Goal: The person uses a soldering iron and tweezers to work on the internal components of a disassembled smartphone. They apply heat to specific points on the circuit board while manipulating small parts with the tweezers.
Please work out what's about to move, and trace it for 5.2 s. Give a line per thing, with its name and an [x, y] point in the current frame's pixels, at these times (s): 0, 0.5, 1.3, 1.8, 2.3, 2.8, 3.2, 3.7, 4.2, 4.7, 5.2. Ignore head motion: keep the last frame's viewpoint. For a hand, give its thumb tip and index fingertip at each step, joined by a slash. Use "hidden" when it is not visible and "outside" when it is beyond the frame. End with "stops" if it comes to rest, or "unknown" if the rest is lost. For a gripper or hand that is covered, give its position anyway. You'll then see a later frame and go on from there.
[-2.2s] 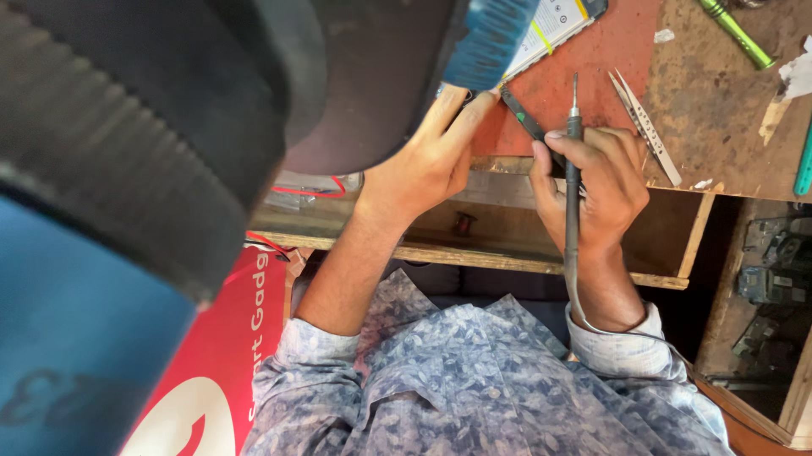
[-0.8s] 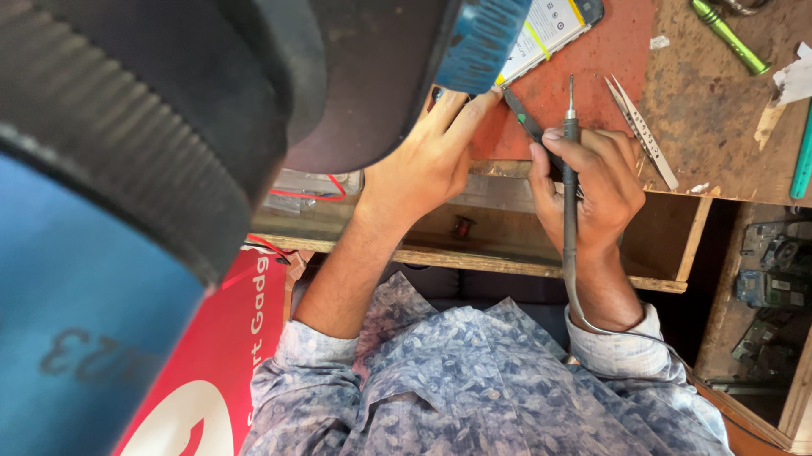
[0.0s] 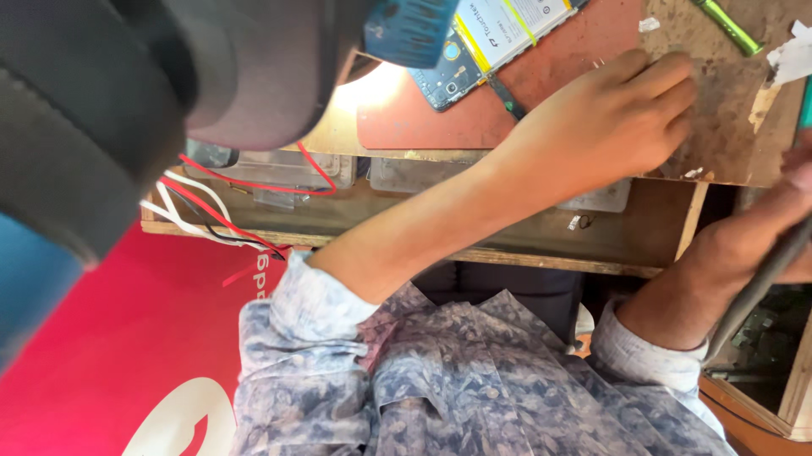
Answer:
soldering iron: [777, 263] [781, 173] [615, 137] [616, 159] [701, 150] [689, 148] [686, 148] stops
silver tweezers: [666, 109] [679, 98] [449, 206] [477, 160] [533, 59] [535, 57] [534, 55] [534, 55] [533, 63] [537, 53] [553, 43]
left hand: [639, 130]/[640, 120] [588, 128]/[606, 85] [454, 224]/[458, 182] [487, 161]/[489, 140] [527, 70]/[534, 49] [533, 76]/[529, 61] [529, 71]/[531, 54] [530, 71]/[528, 54] [527, 79]/[527, 65] [530, 70]/[533, 56] [557, 74]/[549, 48]
right hand: [805, 186]/[772, 171] [707, 93]/[720, 86] [599, 85]/[594, 76] [594, 126]/[588, 115] [676, 93]/[673, 92] [666, 97]/[663, 88] [663, 95]/[661, 89] [658, 96]/[659, 89] stops

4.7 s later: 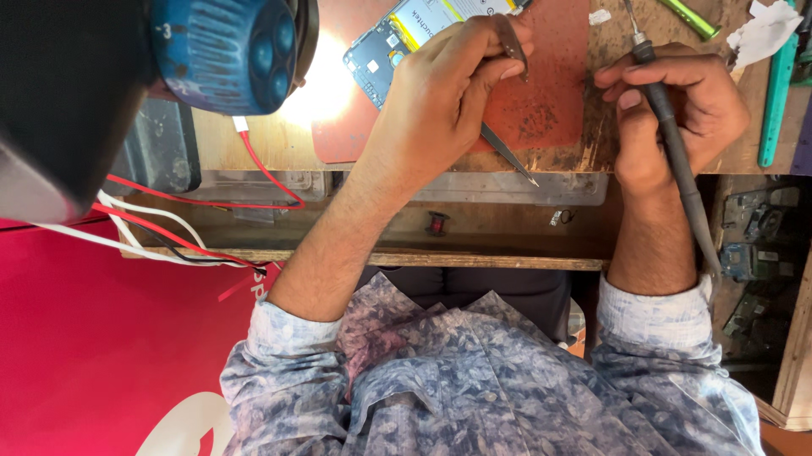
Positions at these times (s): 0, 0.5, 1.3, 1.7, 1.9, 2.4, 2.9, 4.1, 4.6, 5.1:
soldering iron: [670, 133] [669, 136] [667, 138] [668, 137] [668, 138] [670, 137] [668, 136] [630, 124] [620, 134] [607, 143]
silver tweezers: [511, 42] [526, 31] [522, 27] [526, 29] [532, 28] [542, 31] [542, 38] [416, 154] [420, 163] [426, 166]
left hand: [506, 60]/[508, 45] [534, 62]/[523, 36] [521, 51]/[522, 28] [519, 55]/[526, 30] [524, 52]/[528, 17] [533, 51]/[532, 35] [537, 60]/[537, 26] [432, 127]/[423, 110] [439, 132]/[426, 121] [445, 133]/[433, 119]
right hand: [640, 79]/[641, 73] [637, 81]/[636, 75] [636, 80]/[635, 78] [640, 80]/[637, 76] [638, 82]/[635, 78] [637, 71]/[636, 65] [638, 77]/[637, 71] [546, 81]/[544, 64] [543, 102]/[543, 97] [527, 111]/[524, 94]

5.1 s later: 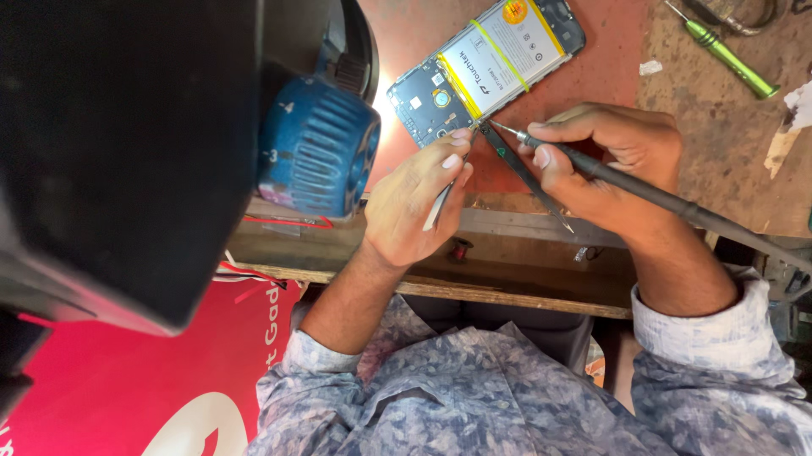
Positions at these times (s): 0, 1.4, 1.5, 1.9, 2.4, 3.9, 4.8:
soldering iron: [615, 177] [614, 186] [614, 186] [612, 185] [610, 183] [632, 182] [635, 176]
silver tweezers: [445, 190] [455, 198] [454, 198] [456, 197] [447, 189] [452, 207] [443, 235]
left hand: [465, 162]/[452, 150] [474, 168]/[462, 155] [475, 169]/[463, 156] [477, 169]/[466, 155] [463, 172]/[456, 154] [463, 189]/[455, 177] [440, 232]/[441, 227]
right hand: [541, 144]/[539, 130] [541, 155]/[538, 135] [541, 155]/[538, 135] [537, 155]/[538, 135] [536, 155]/[536, 135] [561, 141]/[562, 134] [570, 134]/[567, 123]

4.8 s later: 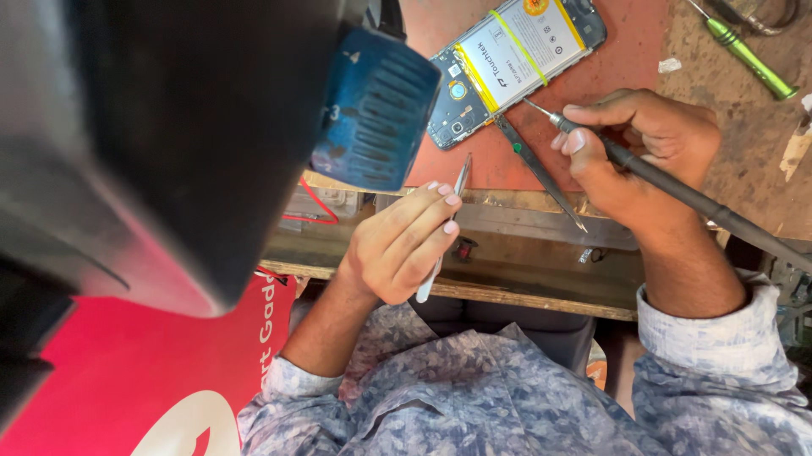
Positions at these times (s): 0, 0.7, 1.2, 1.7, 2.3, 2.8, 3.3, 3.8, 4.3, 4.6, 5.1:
soldering iron: [641, 168] [639, 168] [634, 167] [630, 164] [633, 167] [633, 170] [635, 167] [653, 176] [663, 181] stops
silver tweezers: [444, 228] [406, 211] [456, 175] [479, 161] [459, 159] [453, 160] [354, 221] [372, 206] [415, 194] stops
left hand: [441, 226]/[442, 220] [417, 199]/[408, 194] [451, 183]/[448, 173] [461, 172]/[451, 170] [462, 163]/[444, 164] [448, 166]/[443, 161] [391, 213]/[379, 191] [407, 188]/[390, 181] [442, 186]/[443, 176] stops
right hand: [575, 125]/[571, 114] [574, 124]/[575, 112] [570, 121]/[571, 110] [567, 119]/[570, 112] [566, 122]/[570, 109] [561, 125]/[573, 111] [565, 119]/[576, 105] [592, 134]/[590, 124] [603, 136]/[603, 126] stops

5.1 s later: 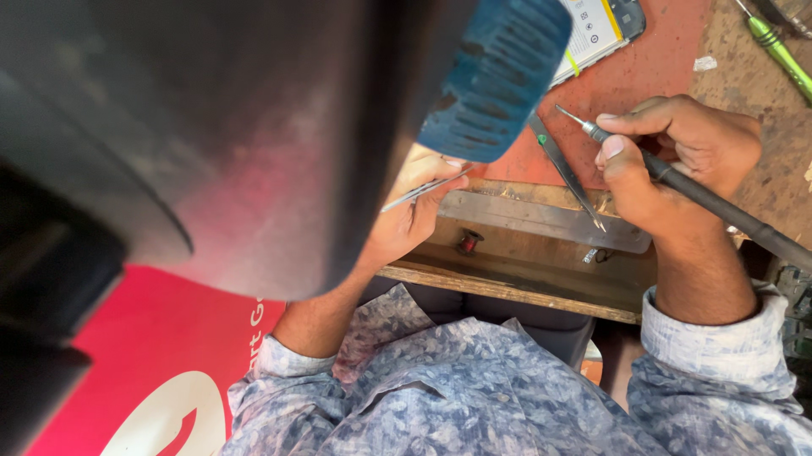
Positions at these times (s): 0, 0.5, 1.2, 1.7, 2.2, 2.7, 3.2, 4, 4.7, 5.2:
soldering iron: [675, 179] [675, 179] [679, 181] [658, 179] [644, 175] [640, 175] [634, 172] [632, 174] [659, 145] [638, 127]
silver tweezers: [421, 190] [422, 192] [428, 180] [454, 202] [472, 179] [474, 176] [465, 173] [456, 170] [425, 185] [389, 142]
opened smartphone with battery: [579, 38] [579, 38] [579, 38] [579, 38] [579, 38] [579, 38] [579, 38] [579, 38] [579, 38] [519, 68]
left hand: [453, 176]/[457, 164] [451, 175]/[457, 160] [439, 171]/[449, 155] [469, 166]/[483, 157] [491, 145]/[496, 138] [489, 143]/[494, 136] [477, 144]/[482, 133] [472, 145]/[471, 138] [454, 147]/[449, 149] [424, 133]/[403, 121]
right hand: [612, 131]/[616, 127] [612, 132]/[618, 122] [617, 133]/[620, 124] [588, 135]/[590, 119] [576, 139]/[575, 118] [569, 137]/[568, 117] [560, 136]/[562, 121] [553, 137]/[555, 120] [611, 82]/[612, 50] [590, 62]/[598, 23]

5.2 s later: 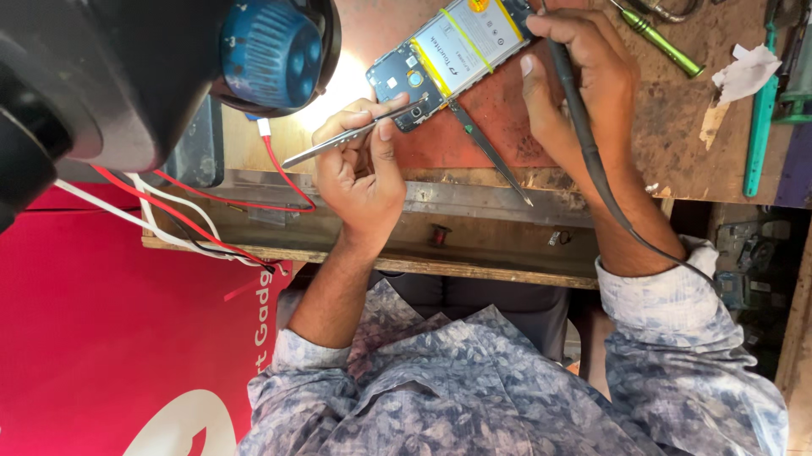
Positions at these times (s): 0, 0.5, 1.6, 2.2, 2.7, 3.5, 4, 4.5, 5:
soldering iron: [576, 108] [557, 154] [572, 168] [575, 166] [561, 163] [563, 160] [567, 147] [553, 143] [555, 143]
silver tweezers: [353, 133] [357, 126] [416, 52] [519, 18] [505, 19] [432, 98] [434, 135] [446, 139] [441, 132]
black tweezers with green dot: [490, 151] [490, 151] [547, 112] [542, 110] [524, 110] [517, 107] [510, 108] stops
opened smartphone with battery: [454, 51] [459, 49] [508, 33] [513, 34] [506, 37] [497, 32] [487, 33] stops
left hand: [386, 124]/[364, 112] [389, 117]/[369, 103] [453, 59]/[444, 42] [514, 10]/[516, 0] [515, 25]/[518, 11] [463, 91]/[455, 76] [461, 119]/[452, 111] stops
right hand: [530, 51]/[532, 14] [511, 112]/[538, 71] [539, 142]/[556, 103] [545, 133]/[563, 102] [537, 136]/[553, 104] [532, 135]/[558, 99] [521, 127]/[542, 83] [520, 117]/[535, 84] [523, 118]/[537, 82]

